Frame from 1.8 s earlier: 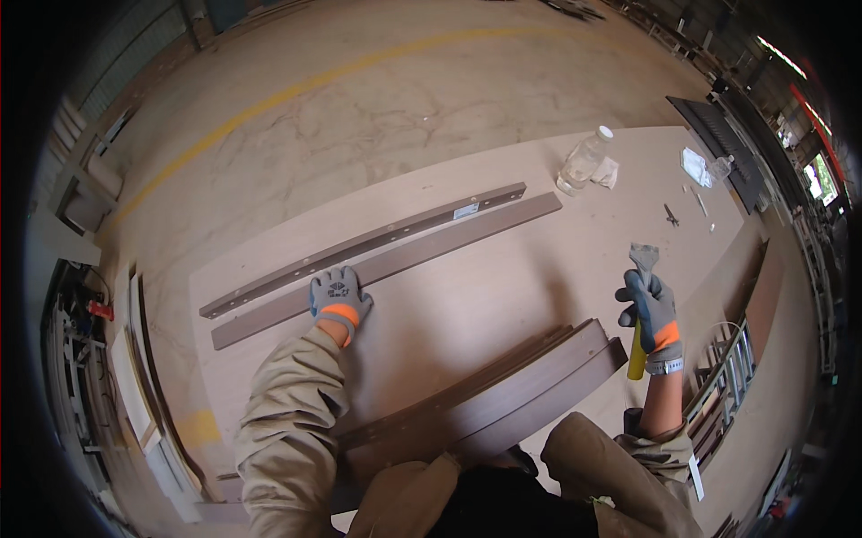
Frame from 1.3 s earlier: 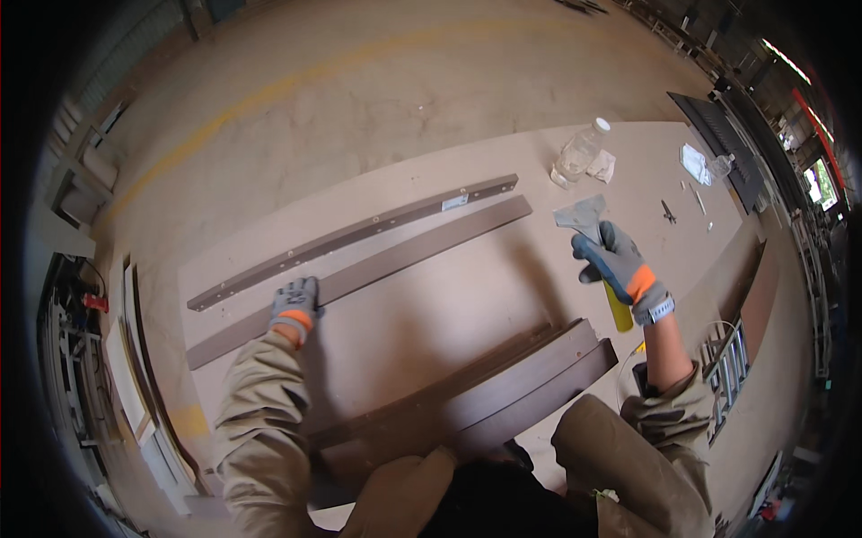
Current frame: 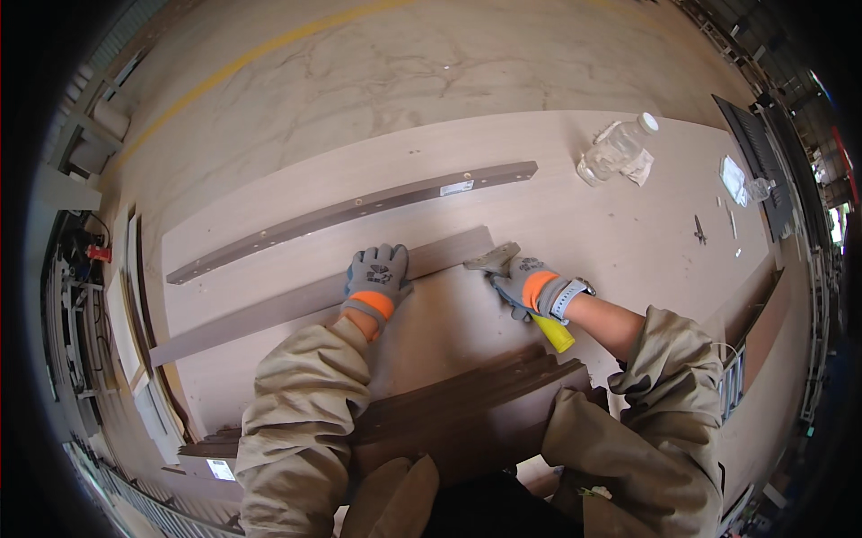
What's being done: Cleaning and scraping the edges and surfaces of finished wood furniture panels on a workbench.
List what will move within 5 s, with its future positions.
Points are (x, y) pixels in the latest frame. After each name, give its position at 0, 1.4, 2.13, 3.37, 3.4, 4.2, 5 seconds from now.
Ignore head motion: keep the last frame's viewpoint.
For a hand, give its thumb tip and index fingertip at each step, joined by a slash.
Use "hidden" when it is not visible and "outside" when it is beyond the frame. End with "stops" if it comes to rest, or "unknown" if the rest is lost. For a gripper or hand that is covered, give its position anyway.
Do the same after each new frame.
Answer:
scraper with yellow handle: (519, 285) (537, 250) (518, 248) (508, 238) (504, 238) (410, 268) (337, 287)
long brown wood panel with white label: (312, 296) (306, 301) (302, 303) stops
left hand: (409, 285)/(400, 254) (300, 303)/(262, 278) (297, 305)/(256, 284) (312, 301)/(268, 284) (312, 301)/(268, 284) (307, 302)/(272, 279) (254, 331)/(241, 300)
right hand: (493, 277)/(507, 293) (516, 252)/(537, 251) (497, 252)/(517, 246) (486, 244)/(510, 241) (481, 245)/(506, 241) (384, 281)/(404, 271) (311, 301)/(339, 287)

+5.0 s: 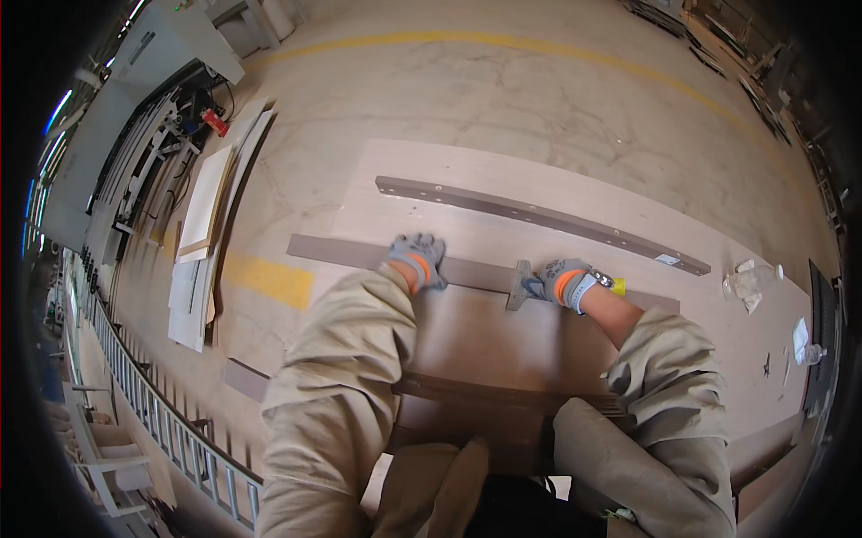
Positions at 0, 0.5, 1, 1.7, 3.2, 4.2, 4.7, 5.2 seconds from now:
scraper with yellow handle: (551, 285) (539, 282) (512, 280) (546, 281) hidden (394, 250) (389, 268) (388, 261)
long brown wood panel with white label: (498, 278) (483, 280) (500, 276) (527, 283) hidden (490, 262) (510, 274) (498, 274)
left hand: (440, 281)/(435, 246) (290, 249)/(262, 248) (327, 241)/(327, 249) (348, 244)/(334, 247) (381, 222)/(368, 232) (344, 224)/(350, 241) (353, 232)/(357, 247) (363, 301)/(363, 295)
right hand: (526, 285)/(544, 286) (514, 282)/(534, 285) (485, 279)/(508, 281) (522, 279)/(545, 286) (370, 241)/(392, 234) (372, 247)/(394, 255) (370, 260)/(381, 268) (368, 254)/(380, 266)

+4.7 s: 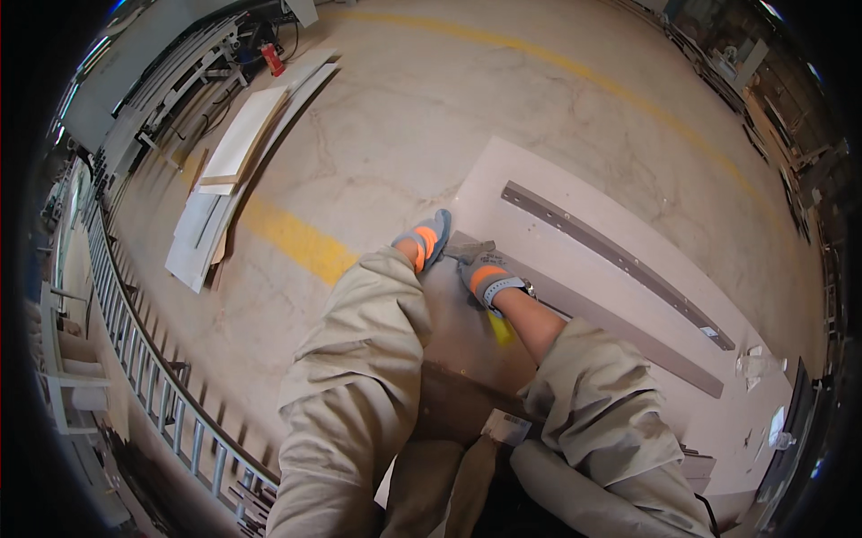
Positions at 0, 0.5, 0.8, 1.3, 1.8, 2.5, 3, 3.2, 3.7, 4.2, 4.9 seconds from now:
scraper with yellow handle: (482, 277) (492, 272) (495, 268) (492, 264) (497, 260) (576, 270) (729, 436) (713, 479) (706, 476) (730, 456) (723, 471)
long brown wood panel with white label: (593, 315) (594, 315) (594, 315) (596, 312) (598, 313) (594, 327) (611, 333) (643, 357) (674, 370) (707, 395) (708, 443)
left hand: (449, 227)/(444, 243) (453, 306)/(450, 298) (451, 313)/(462, 294) (457, 306)/(465, 296) (469, 306)/(467, 303) (473, 294)/(475, 288) (543, 328)/(554, 293) (534, 333)/(543, 303) (562, 369)/(550, 358) (565, 445)/(564, 429) (534, 437)/(532, 404)
right hand: (467, 264)/(470, 274) (477, 259)/(479, 274) (477, 252)/(483, 267) (467, 250)/(478, 253) (475, 247)/(484, 245) (564, 259)/(577, 271) (737, 414)/(725, 426) (726, 462)/(712, 471) (722, 462)/(707, 467) (747, 443)/(739, 435) (735, 454)/(730, 454)

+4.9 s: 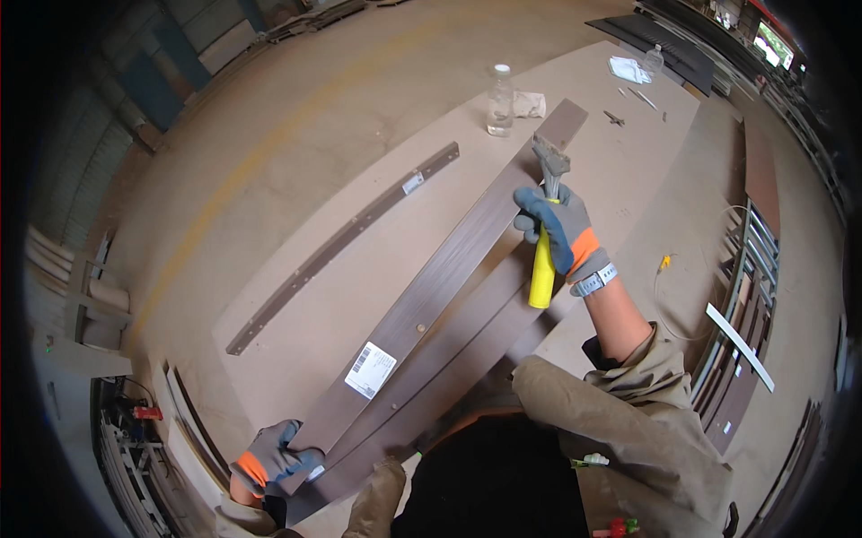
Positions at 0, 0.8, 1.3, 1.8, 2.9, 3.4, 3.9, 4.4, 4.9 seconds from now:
scraper with yellow handle: (550, 213) (602, 265) (657, 268) (643, 205) (586, 191) (608, 176) stops
long brown wood panel with white label: (458, 256) (476, 336) (478, 333) (492, 311) (454, 336) (476, 311) stops
left hand: (317, 457)/(312, 437) (340, 495)/(309, 464) (315, 459)/(298, 438) (423, 418)/(370, 385) (374, 398)/(348, 391) (371, 402)/(346, 397) stops
right hand: (523, 193)/(527, 197) (579, 252)/(578, 256) (646, 239)/(643, 245) (634, 220)/(637, 209) (587, 219)/(585, 199) (609, 205)/(605, 186) (610, 197)/(607, 175) (608, 201)/(602, 178) (605, 200)/(600, 182)

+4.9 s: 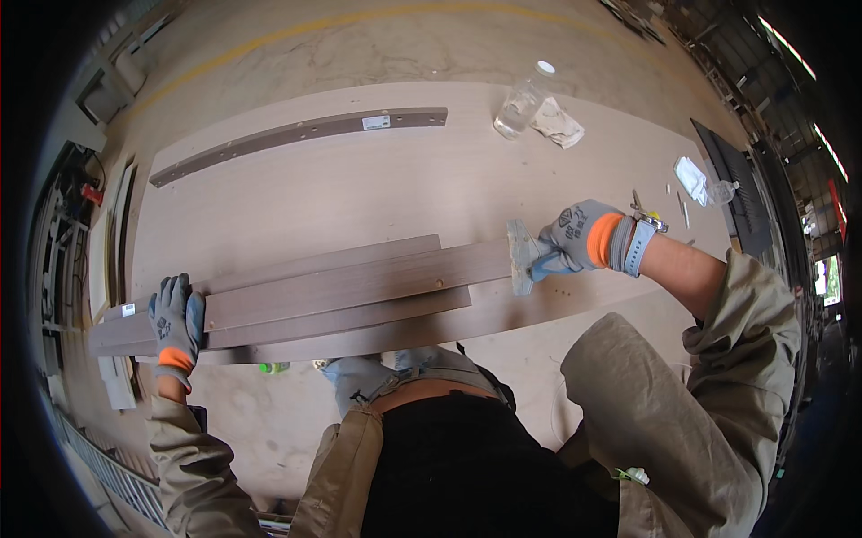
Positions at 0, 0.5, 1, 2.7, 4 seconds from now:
scraper with yellow handle: (562, 246) (523, 252) (476, 255) (253, 298) (238, 309)
long brown wood panel with white label: (343, 289) (329, 292) (306, 289) (241, 298) hidden
left hand: (193, 297)/(183, 278) (195, 297)/(184, 279) (203, 294)/(187, 275) (122, 315)/(108, 310) unknown
right hand: (535, 274)/(552, 252) (494, 285)/(512, 260) (444, 287)/(475, 252) (230, 331)/(263, 294) (215, 330)/(248, 303)

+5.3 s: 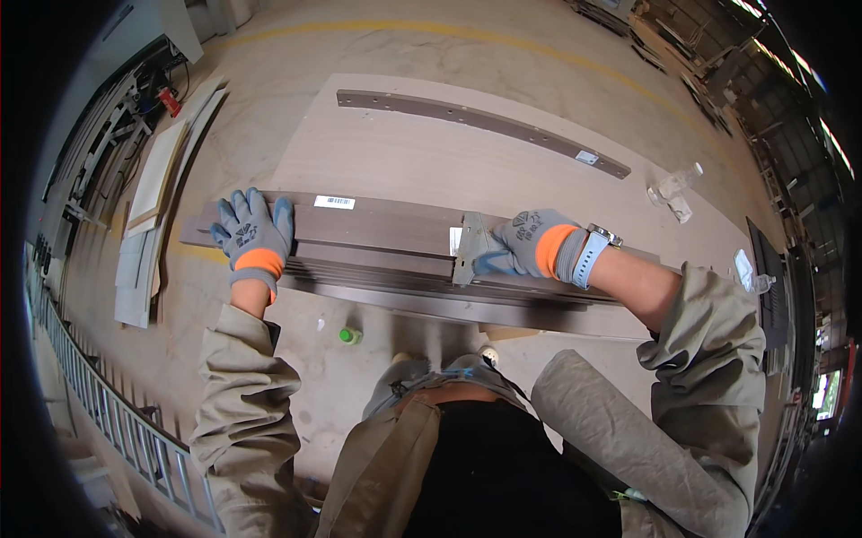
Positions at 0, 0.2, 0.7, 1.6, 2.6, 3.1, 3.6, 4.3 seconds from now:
scraper with yellow handle: (512, 252) (511, 251) (513, 253) (536, 244) (512, 239) (497, 241) (462, 233) (517, 223)
right hand: (482, 264)/(508, 247) (479, 264)/(507, 246) (482, 269)/(510, 250) (516, 241)/(538, 257) (480, 250)/(506, 238) (467, 253)/(498, 239) (435, 244)/(465, 228) (491, 205)/(512, 237)

